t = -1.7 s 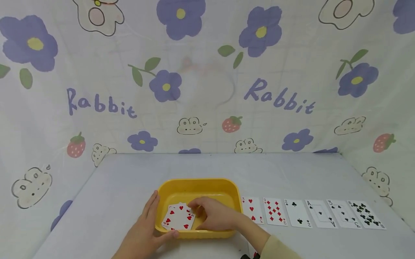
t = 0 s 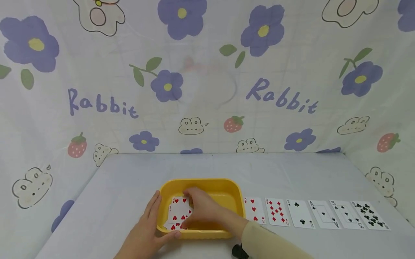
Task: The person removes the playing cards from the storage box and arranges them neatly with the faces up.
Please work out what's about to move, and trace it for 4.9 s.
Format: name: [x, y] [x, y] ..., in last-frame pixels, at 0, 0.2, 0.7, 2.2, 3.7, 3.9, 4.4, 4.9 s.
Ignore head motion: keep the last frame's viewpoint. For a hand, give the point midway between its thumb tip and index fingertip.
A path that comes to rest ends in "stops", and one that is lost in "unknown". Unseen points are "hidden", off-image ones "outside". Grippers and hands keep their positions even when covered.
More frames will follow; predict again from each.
four of hearts card: [181, 210] [180, 213] [178, 216] [178, 216] [285, 242] [287, 244] [286, 246] [287, 238]
right hand: [187, 202] [186, 203] [183, 206] [184, 207] [281, 227] [283, 231] [282, 233] [280, 229]

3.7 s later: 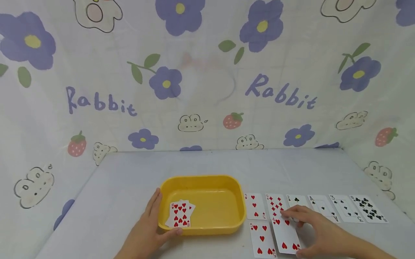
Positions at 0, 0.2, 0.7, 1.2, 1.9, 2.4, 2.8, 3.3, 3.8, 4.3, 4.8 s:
right hand: [281, 222] [283, 226] [282, 229] [280, 224] [230, 189] [193, 200] [189, 203] [188, 205] [186, 205] stops

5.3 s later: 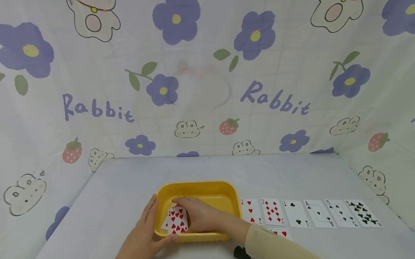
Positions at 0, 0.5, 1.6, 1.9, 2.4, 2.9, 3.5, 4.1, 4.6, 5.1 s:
ten of hearts card: [178, 221] [181, 217] [185, 218] [187, 219] [187, 220] [187, 221] [187, 221] [179, 220] [174, 221] [174, 220]
right hand: [180, 210] [184, 206] [188, 208] [190, 211] [194, 212] [198, 214] [197, 212] [191, 208] [182, 211] [182, 211]

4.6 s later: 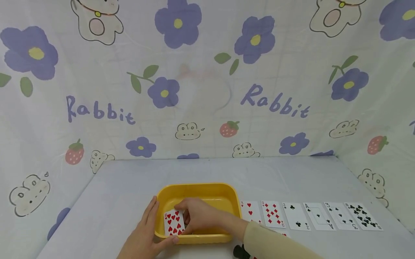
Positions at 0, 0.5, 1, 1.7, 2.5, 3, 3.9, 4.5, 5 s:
ten of hearts card: [174, 223] [174, 222] [176, 214] [236, 214] [304, 241] [316, 248] [310, 246] stops
right hand: [182, 213] [182, 213] [184, 206] [238, 205] [299, 227] [310, 233] [301, 219] [214, 208] [196, 212]

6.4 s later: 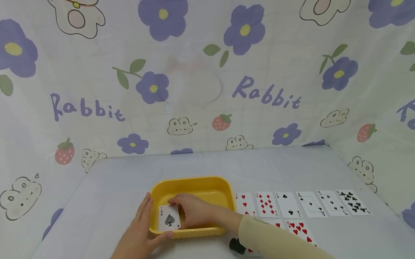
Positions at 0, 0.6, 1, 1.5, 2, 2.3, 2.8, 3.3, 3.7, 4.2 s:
ace of spades card: [169, 218] [173, 217] [174, 218] [174, 217] [194, 199] [231, 202] [278, 216] [312, 228] [323, 231] [330, 237]
right hand: [178, 209] [178, 210] [179, 210] [179, 210] [199, 193] [232, 194] [273, 205] [305, 217] [314, 219] [321, 225]

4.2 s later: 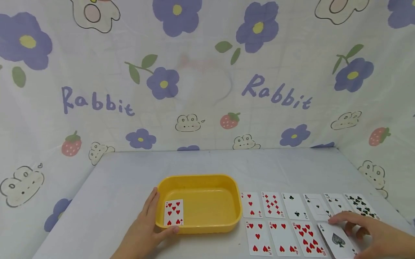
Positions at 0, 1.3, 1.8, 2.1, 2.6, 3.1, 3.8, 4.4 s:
right hand: [329, 228] [246, 205] [194, 201] [185, 202] [184, 203] stops

